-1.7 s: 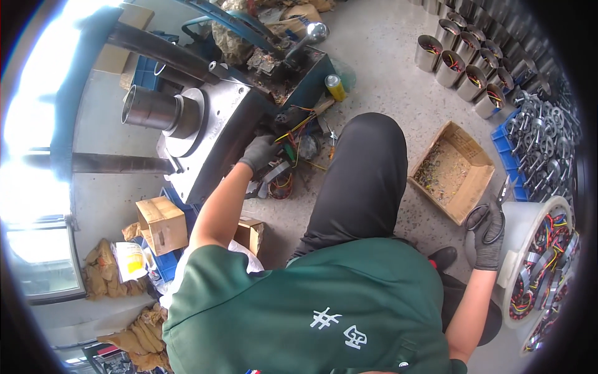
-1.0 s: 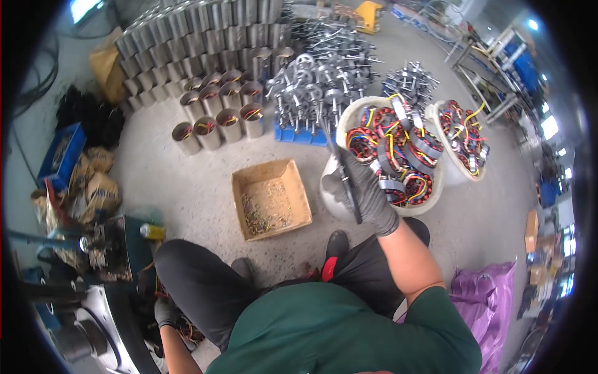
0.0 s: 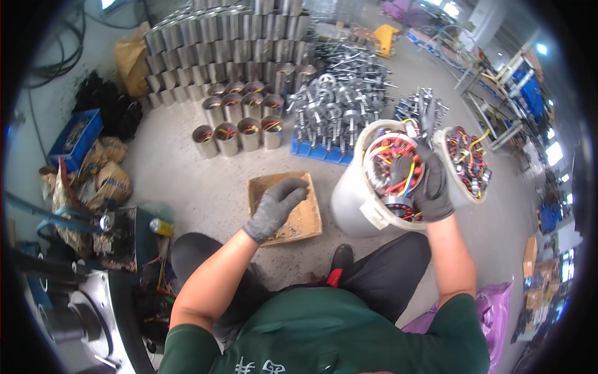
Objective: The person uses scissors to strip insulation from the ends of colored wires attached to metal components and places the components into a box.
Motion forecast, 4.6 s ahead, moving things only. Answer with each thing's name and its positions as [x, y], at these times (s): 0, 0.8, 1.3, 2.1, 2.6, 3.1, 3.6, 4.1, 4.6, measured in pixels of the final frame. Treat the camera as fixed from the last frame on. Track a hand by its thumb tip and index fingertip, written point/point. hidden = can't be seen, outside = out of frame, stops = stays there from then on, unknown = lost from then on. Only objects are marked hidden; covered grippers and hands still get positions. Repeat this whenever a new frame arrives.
black-handled scissors: [429, 150] [326, 206] [326, 198] [323, 193] [312, 206] [313, 206] [304, 217] stops
stator ring with colored wires: [392, 163] [305, 219] [307, 216] [280, 222] [274, 217] [272, 218] [279, 219] [274, 225] [275, 224]
left hand: [303, 194]/[305, 187] [292, 205]/[295, 196] [297, 209]/[301, 208] [281, 197]/[286, 198] [283, 200]/[285, 197] [281, 204]/[282, 198] [286, 209]/[285, 207] [284, 212]/[281, 214] [284, 221]/[283, 214]
right hand: [422, 150]/[409, 145] [312, 200]/[310, 202] [311, 200]/[312, 194] [313, 194]/[313, 189] [308, 209]/[303, 210] [307, 215]/[303, 210] [297, 224]/[297, 224] [300, 232]/[298, 228] [299, 227]/[300, 230]

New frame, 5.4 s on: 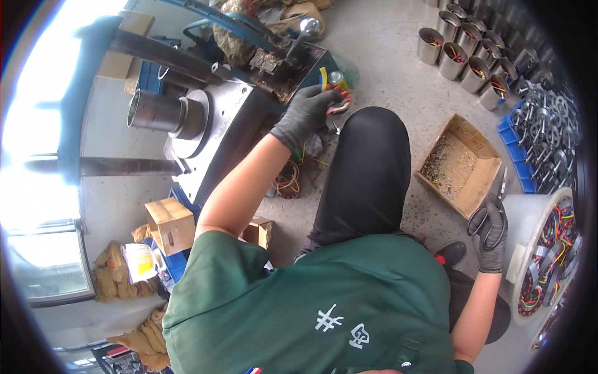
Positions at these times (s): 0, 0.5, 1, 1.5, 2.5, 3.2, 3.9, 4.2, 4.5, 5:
black-handled scissors: [492, 210] [494, 210] [502, 215] hidden [524, 222] [482, 215] [472, 215] [478, 212] [493, 210] [481, 209]
stator ring with colored wires: [336, 101] [286, 174] hidden hidden hidden hidden hidden hidden hidden hidden
stator ring with colored wires: hidden hidden hidden hidden [514, 188] [507, 194] [488, 186] [496, 187] [517, 195] [501, 188]
left hand: [337, 97]/[340, 95] [284, 175]/[282, 172] [284, 149]/[286, 146] [463, 52]/[469, 49] [511, 168]/[513, 172] [491, 147]/[495, 147] [485, 171]/[489, 161] [493, 169]/[493, 158] [499, 138]/[495, 144] [499, 162]/[502, 163]
right hand: [491, 202]/[485, 194] [492, 200]/[486, 194] [499, 206]/[498, 200] unknown

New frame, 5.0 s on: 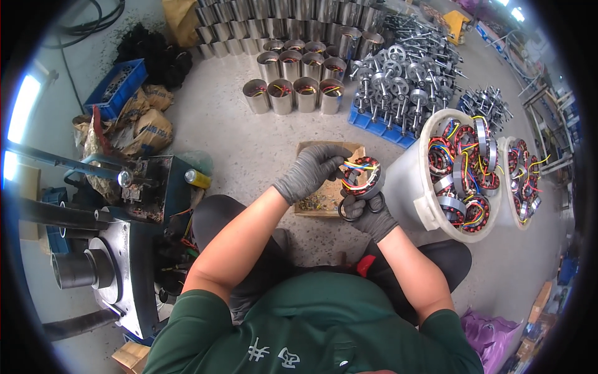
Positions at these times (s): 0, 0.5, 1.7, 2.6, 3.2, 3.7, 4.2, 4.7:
black-handled scissors: [360, 204] [350, 215] [345, 211] [349, 203] stops
stator ring with colored wires: [362, 177] [342, 186] [320, 194] [316, 192] [310, 187] [317, 194] [313, 194] [314, 201]
left hand: [342, 162]/[348, 158] [345, 163]/[347, 164] [333, 177]/[333, 179] [324, 172]/[328, 175] [317, 166]/[321, 171] [324, 176]/[325, 180] [329, 180]/[326, 183] [329, 186]/[323, 187]
right hand: [364, 179]/[349, 186] [342, 205]/[340, 208] [345, 214]/[339, 218] [350, 191]/[335, 208] [347, 194]/[332, 211] [341, 207]/[338, 214] [336, 205]/[334, 202] [337, 211]/[334, 206]

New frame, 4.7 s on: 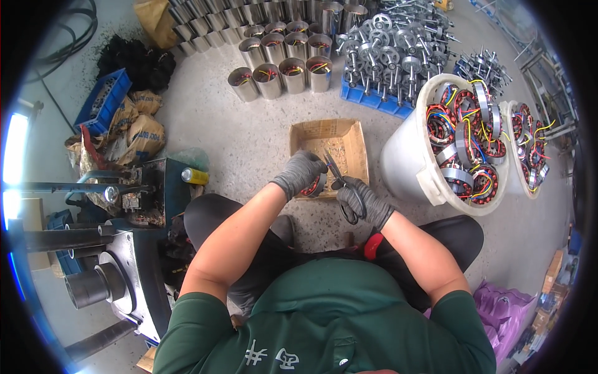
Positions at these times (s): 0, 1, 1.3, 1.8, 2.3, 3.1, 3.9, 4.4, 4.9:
black-handled scissors: [343, 185] [359, 177] [363, 175] [417, 162] [464, 130] [424, 147] [375, 172] [373, 185] [358, 196]
stator ring with colored wires: [311, 184] [195, 246] [187, 252] hidden hidden hidden hidden hidden hidden
stator ring with colored wires: [465, 145] [465, 145] [465, 145] [465, 145] [459, 139] [374, 154] [357, 157] [376, 151] [354, 163]
left hand: [325, 167]/[320, 168] [178, 235]/[177, 237] [183, 254]/[183, 249] [192, 230]/[190, 224] [254, 99]/[263, 90] [348, 148]/[358, 139] [331, 144]/[334, 136] [325, 134]/[315, 124] [323, 130]/[319, 130]
right hand: [335, 193]/[333, 188] [353, 175]/[347, 168] [354, 173]/[351, 169] [397, 164]/[408, 136] [457, 127]/[461, 120] [412, 148]/[403, 129] [374, 158]/[362, 159] [378, 157]/[365, 166] [359, 169]/[345, 172]

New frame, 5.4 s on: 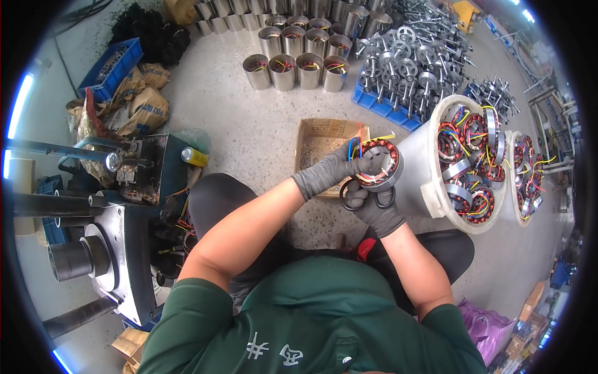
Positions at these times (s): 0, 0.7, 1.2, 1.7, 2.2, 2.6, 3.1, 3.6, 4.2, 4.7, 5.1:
black-handled scissors: [366, 194] [363, 199] [354, 192] [370, 173] [365, 171] [368, 173] [359, 182] [358, 179] [357, 180] [366, 181] [368, 183]
stator ring with colored wires: [377, 165] [370, 167] [340, 176] [323, 159] [317, 177] [327, 170] [320, 170] [315, 174] [326, 174] [280, 149] [177, 205]
left hand: [370, 161]/[365, 140] [353, 146]/[355, 148] [355, 137]/[359, 146] [328, 134]/[329, 134] [337, 151]/[338, 153] [338, 155]/[339, 157] [334, 149]/[334, 151] [336, 153]/[335, 152] [341, 165]/[339, 164] [271, 103]/[276, 110] [163, 183]/[174, 181]
right hand: [379, 169]/[362, 168] [369, 173]/[357, 178] [357, 178]/[351, 178] [357, 183]/[361, 163] [356, 179]/[355, 169] [360, 177]/[357, 172] [355, 185]/[350, 182] [351, 185]/[345, 180] [349, 184]/[344, 188] [360, 183]/[357, 171] [362, 178]/[354, 169]

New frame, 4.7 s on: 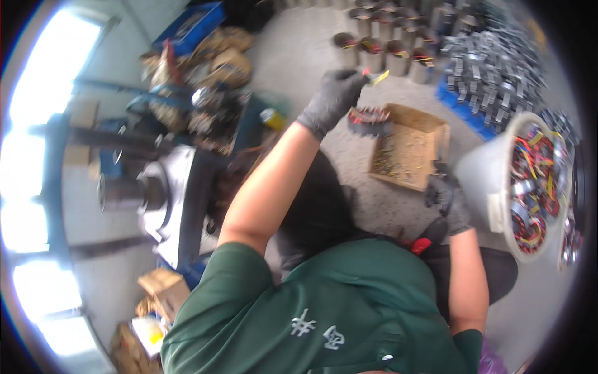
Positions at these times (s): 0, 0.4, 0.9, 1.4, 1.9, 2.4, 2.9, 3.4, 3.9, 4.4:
black-handled scissors: [439, 176] [442, 177] [442, 181] [443, 171] [553, 131] [562, 157] [572, 193] [461, 199] [443, 194] [434, 203]
stator ring with colored wires: [370, 121] [254, 156] [252, 220] hidden hidden hidden hidden hidden hidden hidden
stator ring with colored wires: [558, 158] [558, 158] [558, 158] [558, 158] [558, 158] [559, 154] [553, 156] [437, 165] [444, 165] [450, 174]
left hand: [365, 76]/[369, 84] [240, 135]/[252, 136] [261, 213]/[261, 207] [255, 196]/[257, 190] [381, 67]/[388, 66] [429, 126]/[427, 123] [439, 143]/[441, 135] [438, 130]/[442, 132] [430, 145]/[431, 129] [437, 132]/[440, 136]
right hand: [434, 176]/[433, 164] [438, 170]/[432, 161] [436, 170]/[431, 177] [431, 175]/[439, 157] [542, 137]/[552, 133] [559, 150]/[566, 150] [569, 183]/[571, 156] [462, 171]/[440, 153] [457, 180]/[439, 163] [457, 174]/[432, 170]

